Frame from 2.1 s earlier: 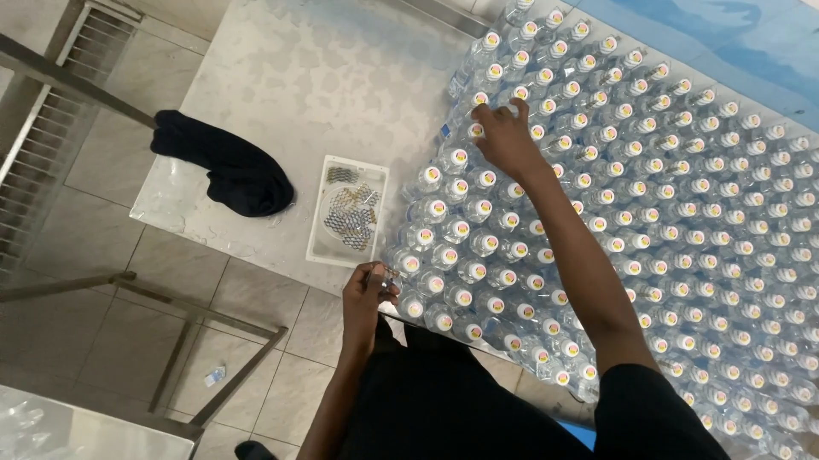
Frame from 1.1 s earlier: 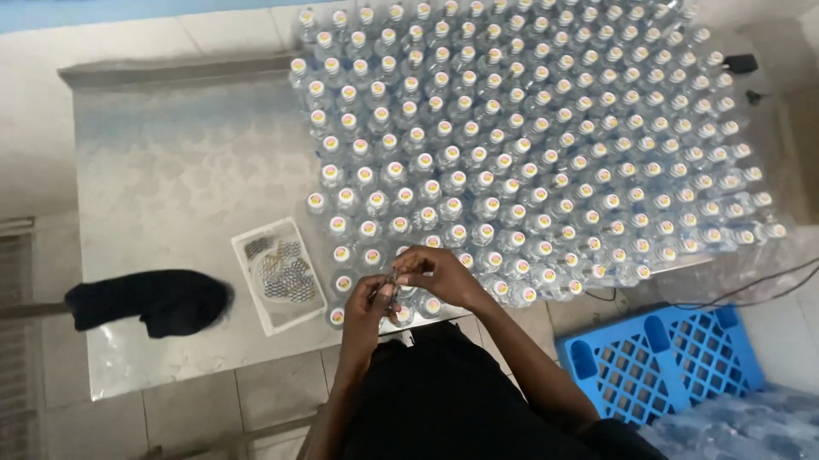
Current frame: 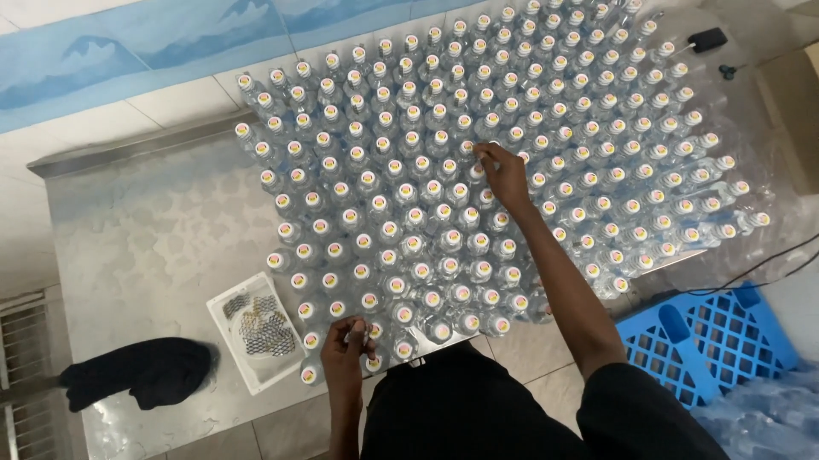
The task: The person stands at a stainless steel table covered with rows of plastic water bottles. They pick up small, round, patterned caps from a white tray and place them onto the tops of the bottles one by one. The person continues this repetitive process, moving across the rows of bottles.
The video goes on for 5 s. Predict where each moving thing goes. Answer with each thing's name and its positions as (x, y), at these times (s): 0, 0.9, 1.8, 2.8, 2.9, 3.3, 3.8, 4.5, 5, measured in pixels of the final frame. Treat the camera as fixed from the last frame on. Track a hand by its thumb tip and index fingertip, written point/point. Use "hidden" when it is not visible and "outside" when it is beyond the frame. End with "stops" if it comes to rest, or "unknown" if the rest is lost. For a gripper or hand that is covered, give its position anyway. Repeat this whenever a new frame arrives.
bunch of patterned plastic cap seals: (358, 336) (378, 310) (398, 290) (381, 306) (382, 307) (381, 309) (391, 297) (381, 307) (364, 315)
clear plastic cap seal: hidden hidden hidden hidden hidden hidden hidden (402, 260) (427, 182)
left hand: (359, 322)/(363, 322) (383, 297)/(382, 297) (396, 289)/(399, 284) (374, 295)/(381, 294) (375, 295)/(381, 294) (375, 298)/(381, 297) (381, 296)/(387, 279) (377, 295)/(378, 292) (355, 306)/(361, 300)
right hand: (481, 152)/(475, 146) (481, 179)/(477, 164) (408, 289)/(401, 262) (459, 190)/(458, 184) (460, 193)/(462, 190) (465, 193)/(458, 177) (437, 231)/(432, 210) (405, 263)/(401, 248) (431, 181)/(418, 177)

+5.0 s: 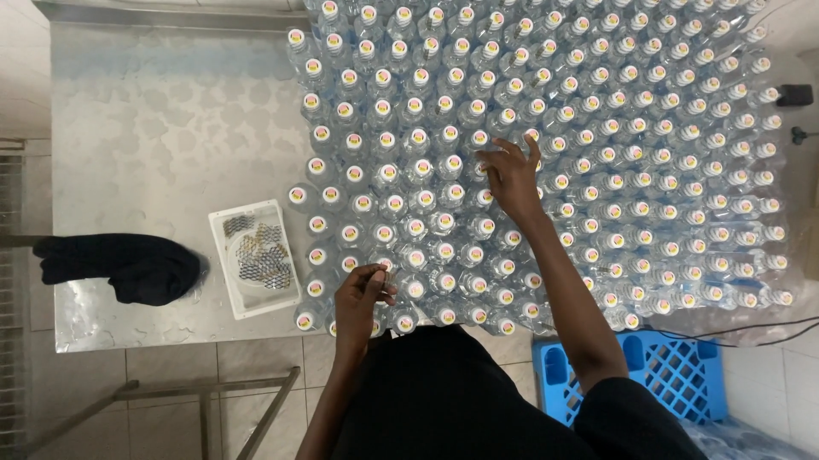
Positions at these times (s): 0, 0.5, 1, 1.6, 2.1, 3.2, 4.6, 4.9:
bunch of patterned plastic cap seals: (384, 285) (387, 283) (396, 282) (414, 280) (374, 293) (381, 285) hidden hidden
left hand: (378, 273)/(384, 268) (382, 272)/(388, 267) (397, 266)/(398, 268) (408, 277)/(410, 273) (370, 275)/(375, 278) (372, 282)/(380, 269) (297, 302)/(305, 293) (286, 303)/(294, 295)
right hand: (487, 164)/(477, 155) (482, 175)/(487, 170) (474, 191)/(477, 164) (427, 277)/(420, 250) (453, 151)/(445, 140) (454, 172)/(443, 151) (422, 171)/(415, 163) (425, 175)/(423, 170)

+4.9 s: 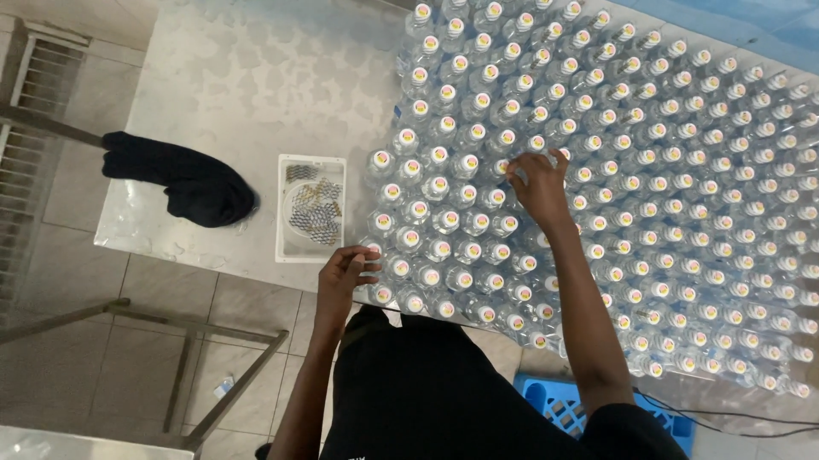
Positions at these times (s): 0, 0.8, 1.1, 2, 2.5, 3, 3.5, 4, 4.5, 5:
bunch of black and gold patterned cap seals: hidden hidden hidden hidden (328, 214) (326, 206) (297, 210) (367, 261) (398, 257) (403, 254)
left hand: (360, 254)/(368, 250) (303, 241)/(303, 209) (312, 237)/(324, 218) (326, 231)/(333, 216) (326, 229)/(334, 211) (321, 214)/(332, 208) (298, 207)/(289, 193) (370, 265)/(378, 255) (393, 267)/(403, 254) (385, 267)/(389, 247)
right hand: (510, 175)/(511, 169) (517, 212)/(528, 179) (524, 262)/(540, 236) (522, 292)/(535, 265) (515, 295)/(526, 269) (508, 296)/(518, 268) (478, 289)/(483, 266) (370, 252)/(367, 231) (409, 252)/(413, 241) (426, 248)/(432, 239)

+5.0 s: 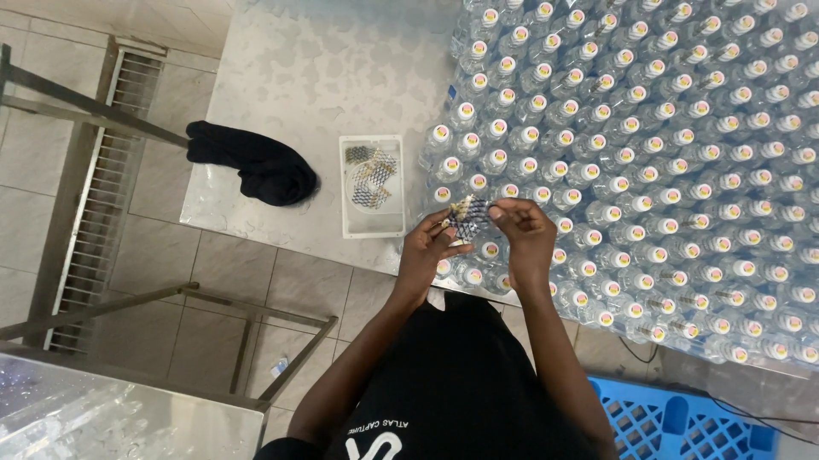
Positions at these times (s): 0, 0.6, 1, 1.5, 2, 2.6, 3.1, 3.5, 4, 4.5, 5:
bunch of black and gold patterned cap seals: (468, 217) (474, 212) (475, 214) (462, 235) (483, 239) (489, 243) (492, 234) (491, 243) (493, 228) stops
left hand: (451, 229)/(453, 212) (456, 230)/(455, 214) (471, 230)/(467, 218) (463, 234)/(461, 228) (470, 230)/(487, 211) (485, 230)/(495, 218) (484, 240)/(496, 225) (487, 245)/(498, 232) (491, 237)/(499, 220) (474, 221)/(488, 213) (471, 230)/(479, 207)
right hand: (492, 210)/(498, 201) (499, 212)/(507, 205) (492, 216)/(500, 206) (476, 230)/(485, 216) (495, 239)/(487, 240) (497, 242)/(502, 222) (498, 241)/(509, 218) (500, 234)/(508, 227) (512, 225)/(517, 229) (526, 226)/(529, 233) (526, 233)/(529, 236)

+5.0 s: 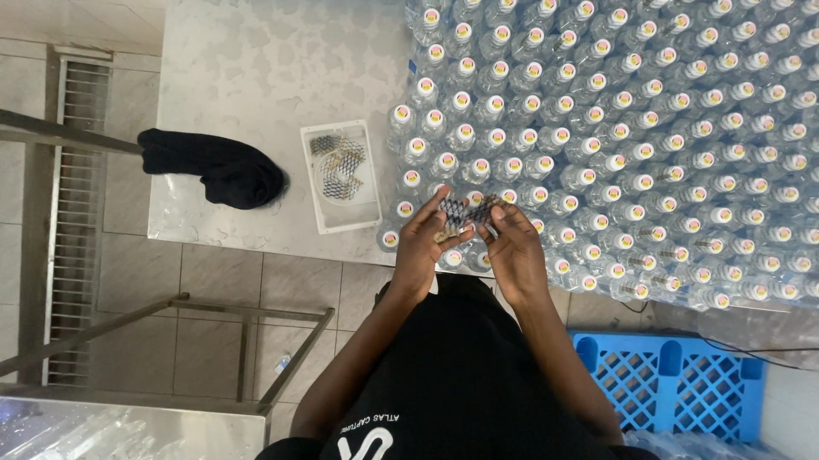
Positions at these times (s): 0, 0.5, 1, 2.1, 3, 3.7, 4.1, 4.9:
bunch of black and gold patterned cap seals: (462, 215) (467, 223) (466, 230) (422, 218) (443, 208) (437, 207) (404, 211) (400, 219)
left hand: (441, 214)/(447, 189) (467, 226)/(469, 210) (472, 228)/(474, 223) (419, 210)/(420, 207) (443, 204)/(442, 199) (454, 204)/(452, 202) (410, 200)/(410, 198) (404, 212)/(404, 206)
right hand: (495, 211)/(499, 214) (480, 213)/(486, 216) (481, 227)/(492, 203) (501, 94)/(501, 88) (504, 110)/(489, 94) (457, 201)/(449, 177) (458, 97)/(448, 87) (467, 106)/(460, 88)

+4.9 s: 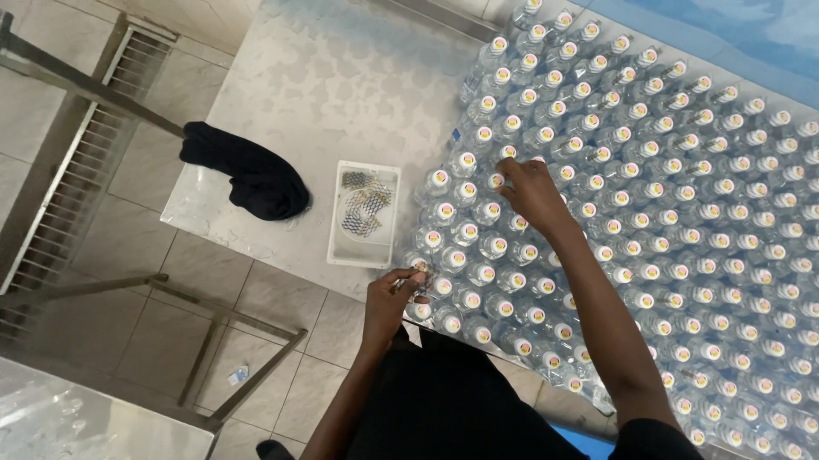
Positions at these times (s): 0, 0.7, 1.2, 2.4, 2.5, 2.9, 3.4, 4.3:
bunch of black and gold patterned cap seals: (416, 280) (433, 270) (418, 265) (411, 257) (413, 256) (434, 266) (431, 273) (387, 280)
clear plastic cap seal: hidden hidden (460, 185) (466, 155) hidden hidden hidden hidden
clear plastic cap seal: hidden hidden hidden hidden hidden hidden (452, 252) (438, 174)
left hand: (422, 275)/(422, 268) (440, 264)/(445, 260) (411, 263)/(422, 248) (406, 257)/(405, 240) (408, 254)/(408, 240) (437, 263)/(432, 256) (439, 270)/(429, 262) (388, 272)/(384, 265)
right hand: (500, 189)/(498, 173) (448, 265)/(444, 245) (461, 186)/(459, 173) (469, 171)/(461, 147) (461, 181)/(459, 159) (444, 260)/(441, 237) (457, 256)/(454, 242) (437, 169)/(438, 167)

